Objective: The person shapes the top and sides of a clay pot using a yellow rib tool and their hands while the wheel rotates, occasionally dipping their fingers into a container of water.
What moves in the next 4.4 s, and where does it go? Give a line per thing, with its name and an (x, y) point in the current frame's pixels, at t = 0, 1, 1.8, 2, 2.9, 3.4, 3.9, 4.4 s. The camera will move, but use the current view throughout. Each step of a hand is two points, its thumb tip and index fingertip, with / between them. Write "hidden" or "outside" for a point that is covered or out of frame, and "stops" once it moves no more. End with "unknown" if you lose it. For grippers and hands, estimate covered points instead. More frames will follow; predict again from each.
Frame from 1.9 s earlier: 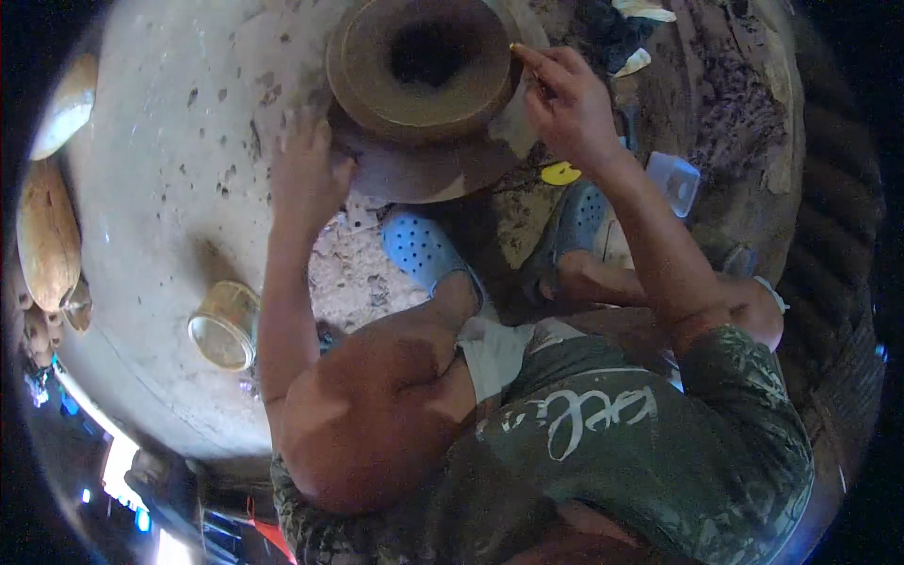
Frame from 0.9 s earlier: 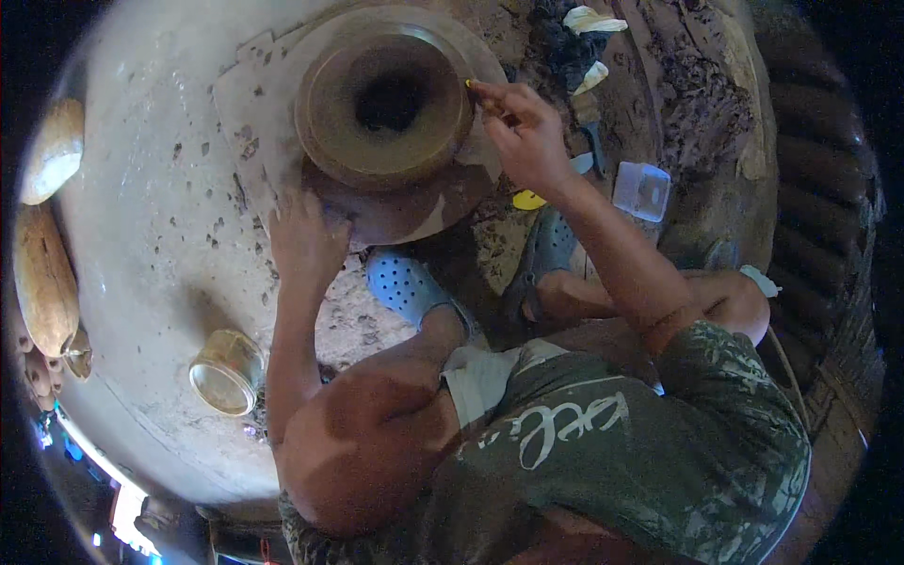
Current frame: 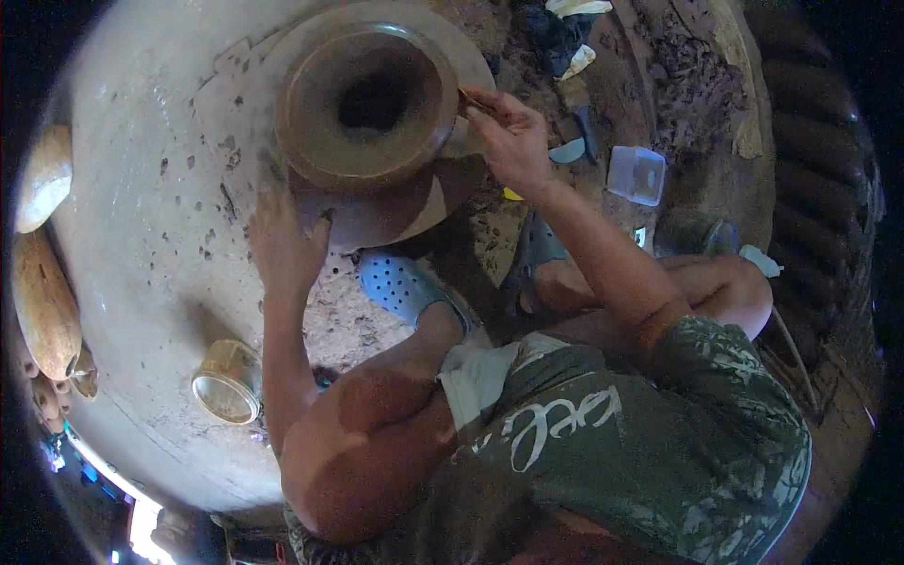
brown clay pot: (367, 113) (369, 114) (371, 116) (352, 120) (381, 107) (357, 132) (343, 152) (376, 110)
round pottery wheel: (376, 127) (376, 128) (391, 122) (360, 129) (358, 133) (330, 162) (319, 175) (376, 125)
yellow rectangular rib tool: (473, 100) (460, 101) (457, 122) (478, 137) (530, 115) (531, 126) (538, 144) (541, 148)
left hand: (338, 211)/(306, 197) (385, 250)/(353, 234) (382, 251)/(341, 208) (399, 260)/(362, 227) (453, 256)/(432, 222) (279, 201)/(332, 155) (295, 235)/(307, 177) (304, 200)/(283, 172)
right hand: (471, 113)/(463, 95) (475, 121)/(460, 99) (451, 158)/(440, 129) (494, 139)/(487, 119) (523, 129)/(524, 128) (528, 141)/(528, 136) (536, 161)/(542, 153) (531, 152)/(538, 151)

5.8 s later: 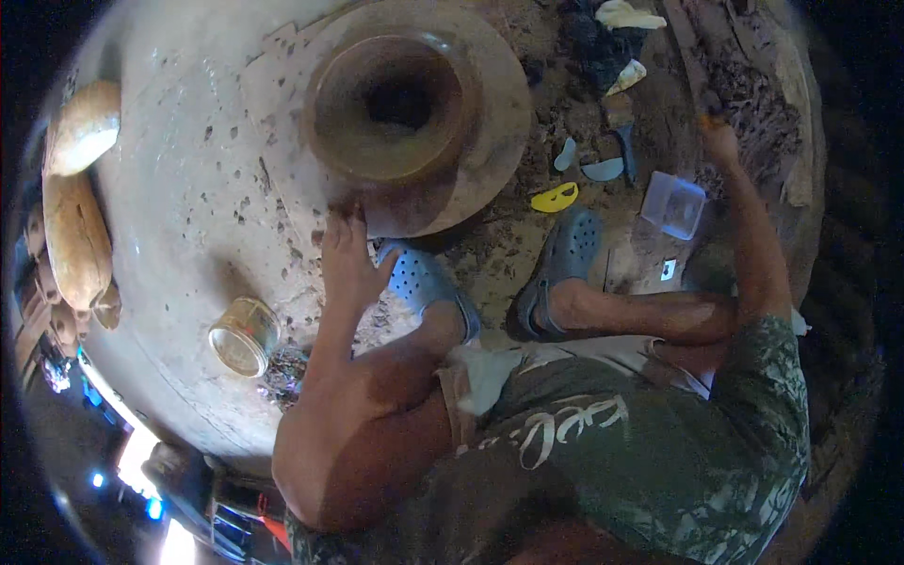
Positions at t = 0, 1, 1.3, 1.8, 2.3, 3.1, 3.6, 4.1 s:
brown clay pot: (393, 113) (409, 106) (407, 110) (395, 96) (377, 107) (379, 103) (379, 106) (371, 117)
yellow rectangular rib tool: (709, 123) (534, 197) (546, 173) (527, 139) (502, 107) (519, 103) (473, 59) (465, 111)
left hand: (393, 250)/(354, 211) (367, 205)/(319, 156) (385, 225)/(339, 191) (360, 227)/(333, 185) (373, 235)/(343, 191) (379, 236)/(341, 191) (378, 238)/(335, 189) (409, 239)/(361, 197)
right hand: (694, 120)/(699, 116) (513, 208)/(510, 191) (509, 189)/(522, 176) (485, 149)/(491, 137) (469, 118)/(473, 109) (506, 110)/(506, 99) (473, 72)/(459, 50) (476, 133)/(463, 105)

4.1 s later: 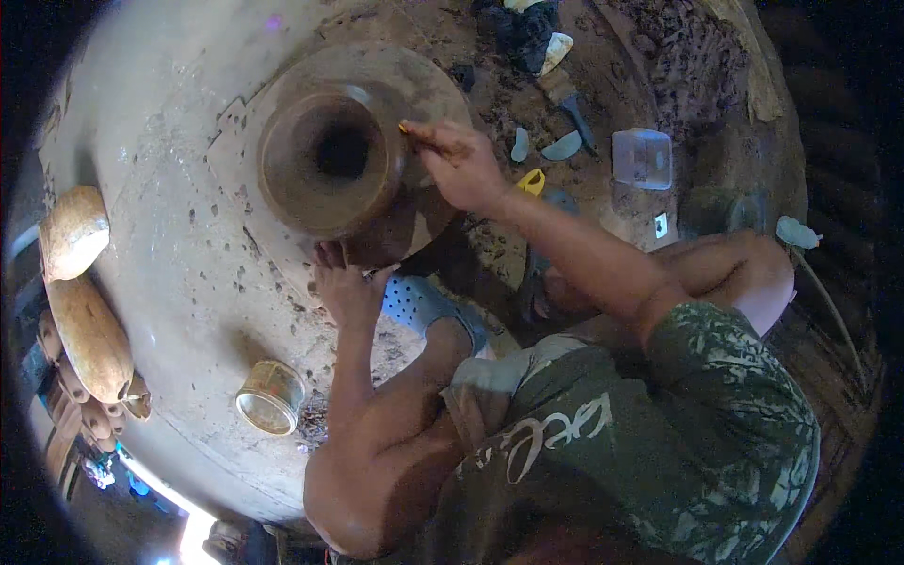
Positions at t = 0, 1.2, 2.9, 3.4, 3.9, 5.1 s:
brown clay pot: (333, 161) (342, 156) (348, 151) (345, 150) (350, 155) (356, 144)
round pottery wheel: (362, 157) (364, 152) (347, 164) (344, 164) (344, 164) (350, 158)
yellow rectangular rib tool: (411, 130) (411, 117) (452, 80) (384, 52) (382, 58) (432, 93)
left hand: (398, 265)/(343, 237) (395, 222)/(361, 201) (259, 204)/(252, 187) (235, 202)/(268, 154) (248, 207)/(278, 162) (380, 255)/(355, 239)
right hand: (427, 148)/(407, 126) (436, 142)/(410, 117) (455, 97)/(449, 84) (389, 62)/(387, 52) (387, 67)/(385, 58) (435, 108)/(415, 90)

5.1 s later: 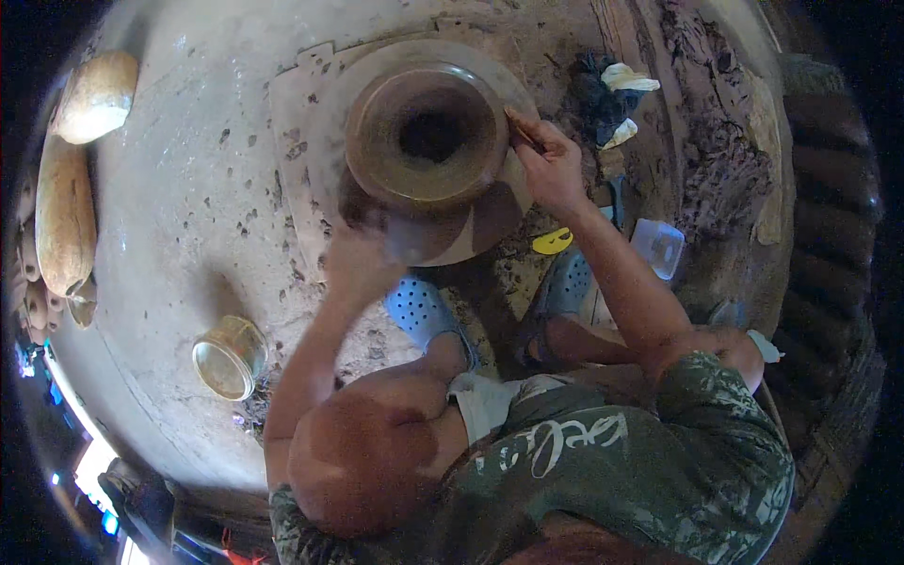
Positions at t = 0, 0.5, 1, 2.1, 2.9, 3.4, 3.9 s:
yellow rectangular rib tool: (520, 129) (514, 126) (501, 120) (494, 116) (523, 135) (513, 144) (521, 146)
left hand: (410, 255)/(388, 231) (435, 284)/(416, 255) (442, 288)/(425, 254) (463, 290)/(454, 260) (435, 273)/(410, 249) (421, 275)/(406, 245) (447, 296)/(433, 266)
right hand: (517, 142)/(506, 119) (523, 147)/(512, 124) (518, 143)/(501, 119) (514, 143)/(495, 113) (523, 154)/(518, 129) (507, 157)/(504, 139) (518, 158)/(515, 143)

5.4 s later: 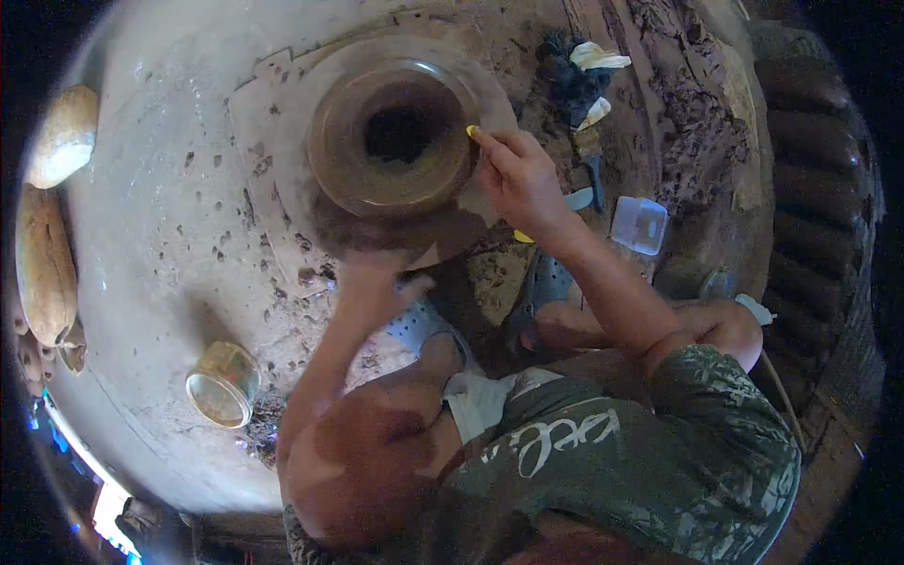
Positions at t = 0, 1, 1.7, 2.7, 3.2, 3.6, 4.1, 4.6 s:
brown clay pot: (394, 143) (407, 141) (398, 144) (401, 147) (400, 147) (391, 156) (412, 148) (412, 148)
yellow rectangular rib tool: (473, 131) (483, 125) (571, 144) stops
yellow half-moon rib tool: (523, 236) (523, 236) (523, 236) (523, 236) (523, 236) (523, 236) (541, 240) (565, 225)
left hand: (419, 280)/(396, 253) (405, 266)/(381, 228) (418, 272)/(383, 240) (286, 152)/(317, 122) (381, 242)/(346, 217) (391, 261)/(356, 226) (271, 353)/(255, 339) (379, 447)/(331, 403)
right hand: (491, 160)/(479, 132) (495, 160)/(481, 126) (571, 167)/(573, 139) (462, 79)/(459, 76) (395, 151)/(396, 147) (479, 57)/(477, 47) (533, 227)/(536, 212) (536, 205)/(533, 193)

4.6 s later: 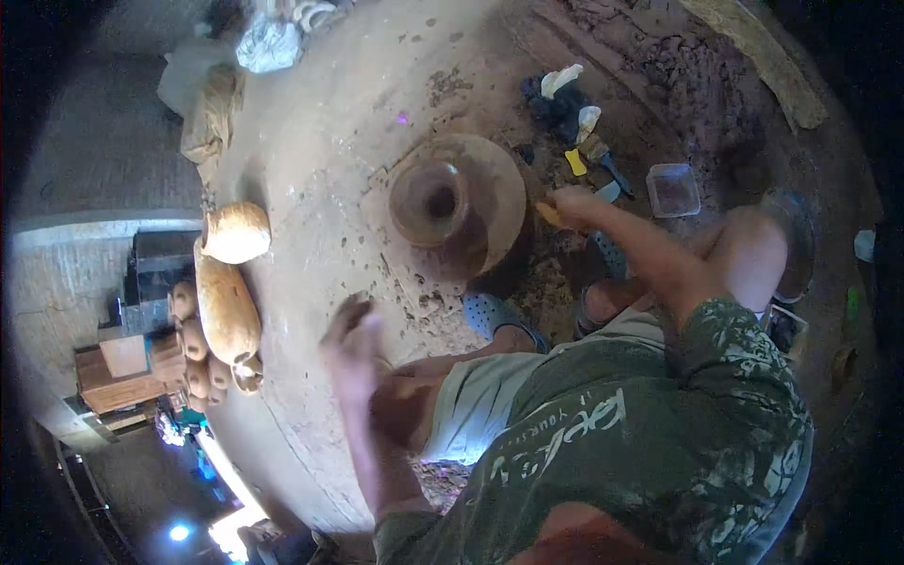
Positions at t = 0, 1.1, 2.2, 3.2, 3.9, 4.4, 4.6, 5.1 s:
yellow rectangular rib tool: (575, 161) (575, 161) (442, 157) (482, 245) (466, 230) (468, 237) (451, 256) (455, 238)
yellow half-moon rib tool: (548, 213) (488, 282) (454, 288) (474, 296) (453, 286) (455, 283) (452, 284) (445, 285)
left hand: (373, 314)/(362, 299) (479, 282)/(474, 280) (457, 280)/(452, 281) (469, 284)/(463, 284) (456, 283)/(452, 278) (452, 285)/(445, 285) (450, 283)/(445, 283) (440, 284)/(440, 281)
right hand: (558, 215)/(555, 207) (598, 188)/(601, 188) (458, 163)/(445, 158) (476, 247)/(475, 251) (468, 232)/(469, 239) (463, 236)/(463, 242) (452, 254)/(452, 259) (461, 234)/(457, 240)

